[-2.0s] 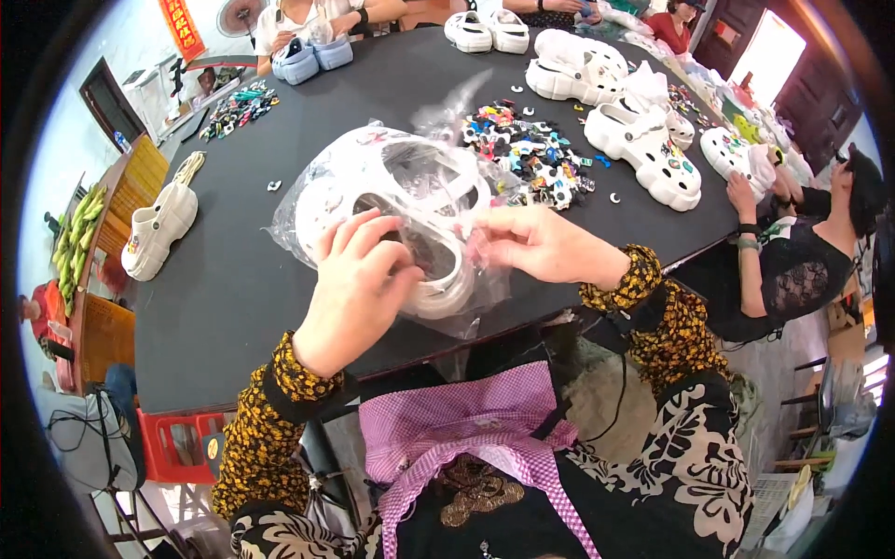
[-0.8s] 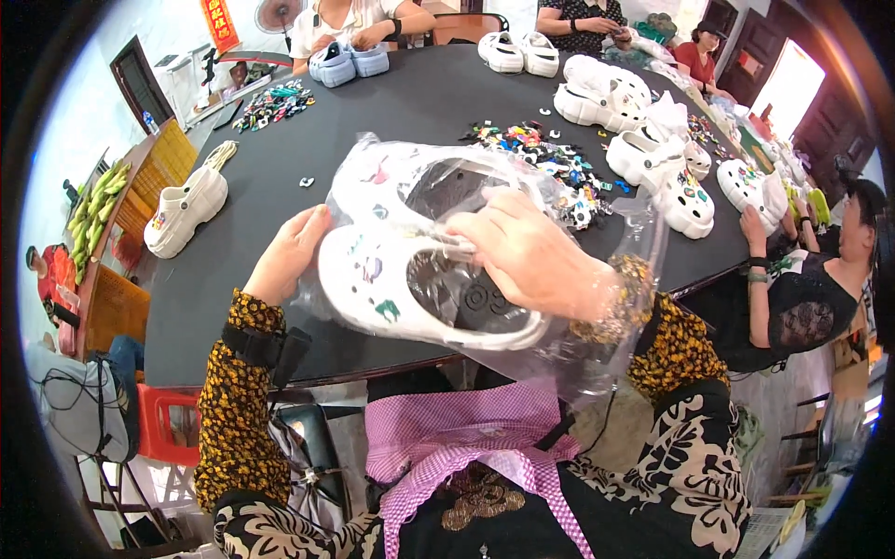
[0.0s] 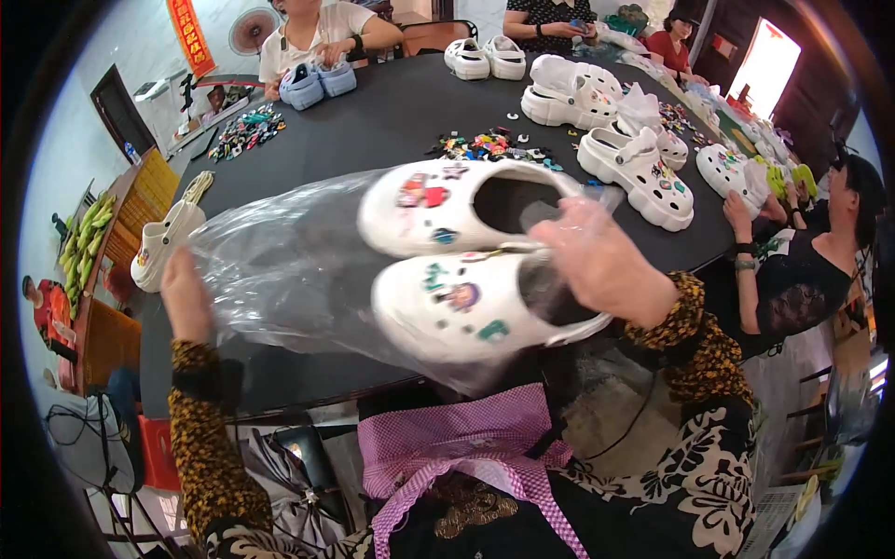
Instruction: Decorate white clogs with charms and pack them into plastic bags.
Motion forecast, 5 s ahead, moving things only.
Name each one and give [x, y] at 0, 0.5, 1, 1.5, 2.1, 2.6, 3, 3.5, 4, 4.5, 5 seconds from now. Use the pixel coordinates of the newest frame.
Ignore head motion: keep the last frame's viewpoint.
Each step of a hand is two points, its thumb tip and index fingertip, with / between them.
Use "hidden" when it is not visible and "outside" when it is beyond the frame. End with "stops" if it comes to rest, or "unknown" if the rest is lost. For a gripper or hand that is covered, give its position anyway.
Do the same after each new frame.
white clog with green charms: [482, 305] [534, 216] [410, 218] [326, 298] [324, 293] [346, 262] [360, 250] [350, 255] [343, 248] [351, 247] [344, 252]
white clog with star charm: [468, 207] [549, 126] [448, 140] [393, 246] [401, 265] [417, 286] stops
clear plastic bag: [343, 273] [299, 263] [285, 226] stops
purple-haired mermaid charm: [459, 296] [534, 183] [393, 168] [303, 246] [309, 240] [347, 220] [351, 220] stops
round pink and white charm: [414, 184] [401, 186] [387, 188] [372, 190] [388, 200] [445, 226] [451, 224] [446, 228] hidden hidden hidden
orange cup charm: hidden hidden hidden [388, 190] [409, 203] [457, 244] stops
red charm: [434, 197] [540, 107] [460, 148] [376, 200] [389, 212] [431, 244] stops
left hand: [182, 245]/[192, 241] [183, 261]/[189, 260] [179, 259]/[169, 238] [274, 301]/[262, 256] [295, 313]/[285, 257] [298, 273]/[315, 225] [343, 290]/[327, 269] [363, 296]/[343, 280] [367, 291]/[351, 281] [361, 294]/[346, 279] [360, 290]/[344, 279]
right hand: [563, 253]/[541, 233] [624, 199]/[614, 178] [511, 201]/[502, 173] [424, 292]/[405, 275] [455, 287]/[436, 255] [445, 393]/[416, 353] [485, 302]/[474, 286] [453, 227]/[445, 211] [429, 207]/[444, 204] [418, 217]/[436, 217] [475, 189]/[499, 198]

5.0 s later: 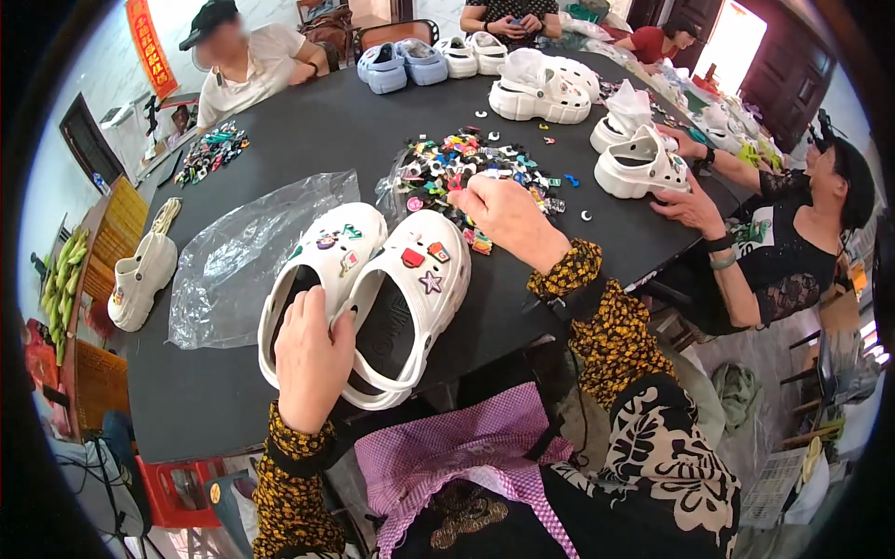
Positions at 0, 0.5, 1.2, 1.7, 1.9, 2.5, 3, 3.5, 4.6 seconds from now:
right hand: [453, 194]/[478, 202] [471, 178]/[471, 174] [402, 245]/[405, 231] [403, 242]/[405, 227] [401, 242]/[404, 230] [404, 253]/[406, 237] [467, 181]/[476, 179] [395, 264]/[391, 248] [378, 257]/[379, 244]

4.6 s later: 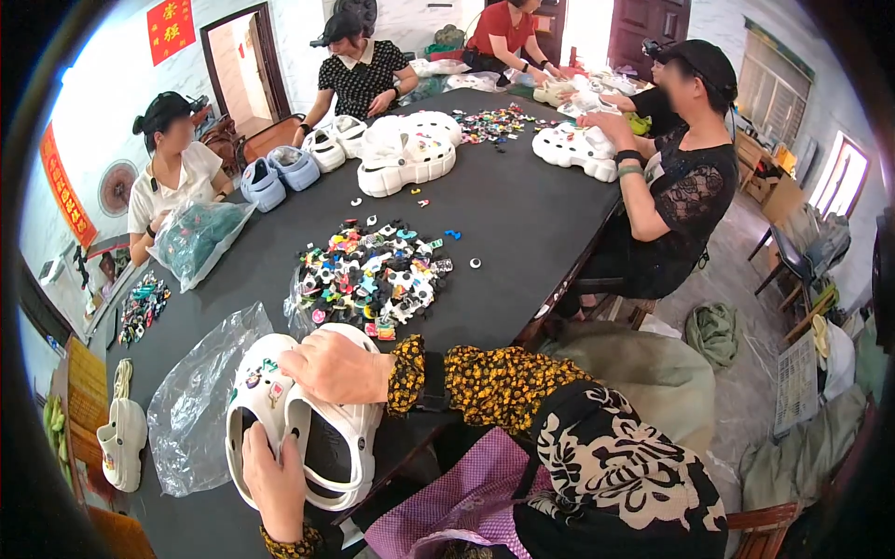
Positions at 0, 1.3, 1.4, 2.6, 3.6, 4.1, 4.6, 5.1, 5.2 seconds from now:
purple-haired mermaid charm: [255, 379] hidden hidden hidden [260, 366] [313, 321] [364, 281] [387, 272] [389, 273]
left hand: [285, 440]/[262, 425] [292, 435]/[269, 427] [293, 432]/[271, 425] [294, 433]/[285, 418] [288, 433]/[281, 422] [287, 430]/[283, 420] [295, 429]/[284, 417] [299, 435]/[278, 413] [293, 433]/[274, 417]
right hand: [298, 378]/[293, 368] [337, 308]/[332, 300] [349, 292]/[344, 285] [268, 376]/[250, 370] [268, 379]/[261, 374] [292, 365]/[279, 362] [368, 280]/[365, 277] [390, 267]/[385, 263] [393, 267]/[387, 264]

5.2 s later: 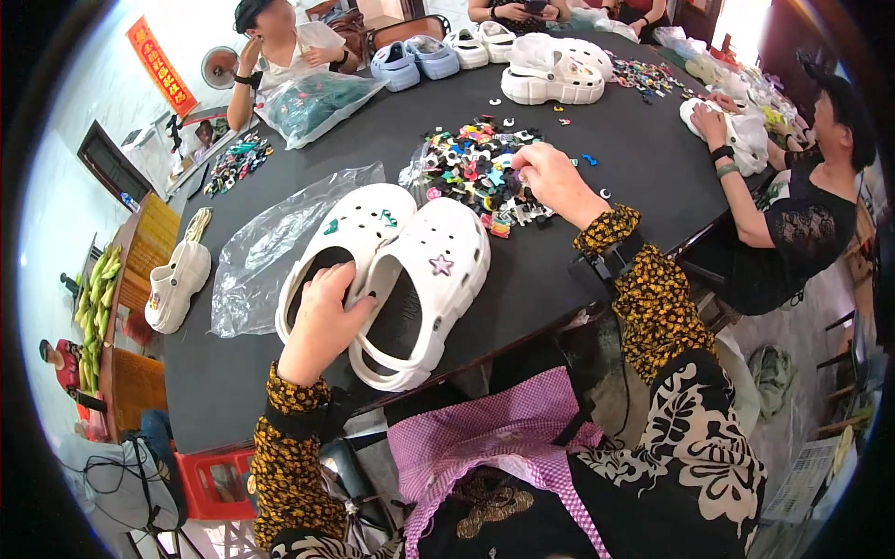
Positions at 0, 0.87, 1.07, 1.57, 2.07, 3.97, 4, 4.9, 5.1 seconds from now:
white clog with star charm: [421, 289] [430, 282] [429, 282] [417, 283] [402, 286] stops
purple-haired mermaid charm: [519, 175] [466, 230] [463, 233] [465, 253] [454, 257] [448, 267] [448, 267] [449, 256] [449, 256]
left hand: [371, 300]/[356, 280] [433, 338]/[413, 318] [443, 349]/[424, 329] [395, 348]/[388, 336] [414, 331]/[393, 332] [416, 342]/[406, 333] [416, 342]/[406, 333] [411, 331]/[399, 333] [408, 330]/[397, 333]
right hand: [525, 169]/[519, 165] [475, 226]/[469, 222] [474, 233]/[467, 225] [479, 254]/[472, 245] [470, 260]/[465, 252] [474, 290]/[456, 265] [473, 290]/[457, 265] [468, 268]/[459, 254] [468, 265]/[458, 254]

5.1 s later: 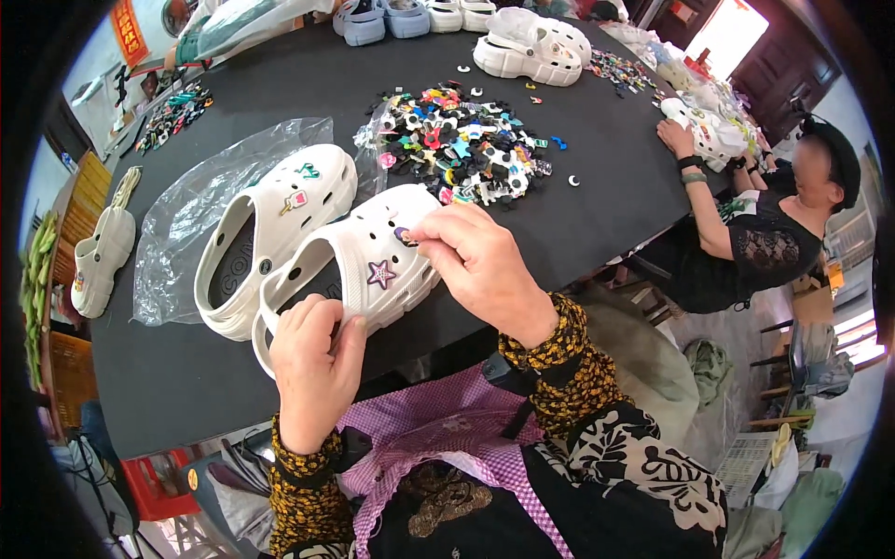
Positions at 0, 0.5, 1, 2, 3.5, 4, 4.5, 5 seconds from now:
purple-haired mermaid charm: [406, 236] [408, 235] [397, 242] [406, 243] [391, 249] [396, 244] [404, 237] [409, 238]
left hand: [355, 322]/[342, 326] [351, 330]/[337, 334] [364, 335]/[350, 331] [362, 315]/[349, 320] [365, 325]/[351, 328] [358, 317]/[340, 321] [367, 237]/[381, 238] [373, 256]/[382, 234]
right hand: [427, 247]/[418, 235] [427, 291]/[415, 266] [417, 288]/[411, 274] [452, 241]/[437, 243] [421, 277]/[411, 263] [432, 261]/[416, 246] [419, 232]/[416, 210] [426, 239]/[416, 222]

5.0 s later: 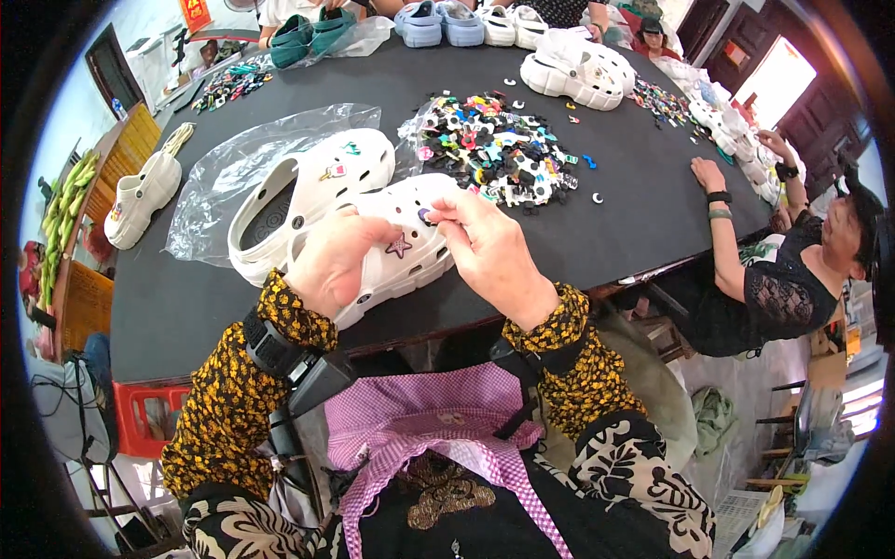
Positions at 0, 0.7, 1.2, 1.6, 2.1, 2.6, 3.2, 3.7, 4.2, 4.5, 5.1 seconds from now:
small dark charm: hidden hidden hidden hidden hidden hidden hidden hidden [413, 148] [379, 152] [365, 156]
left hand: [396, 232]/[408, 215] [400, 228]/[411, 220] [322, 239]/[336, 229] [283, 233]/[284, 205] [325, 261]/[317, 222] [325, 258]/[319, 220] [323, 257]/[316, 221] [328, 255]/[322, 219] [335, 208]/[320, 203] [348, 209]/[333, 226] [351, 214]/[337, 234]
right hand: [445, 224]/[439, 207] [443, 237]/[431, 225] [571, 122]/[564, 115] [572, 105]/[566, 98] [458, 145]/[455, 143] [463, 147]/[460, 143] [463, 154]/[460, 152] [451, 170]/[449, 161] [420, 148]/[419, 142] [386, 151]/[382, 144] [380, 152]/[371, 148]

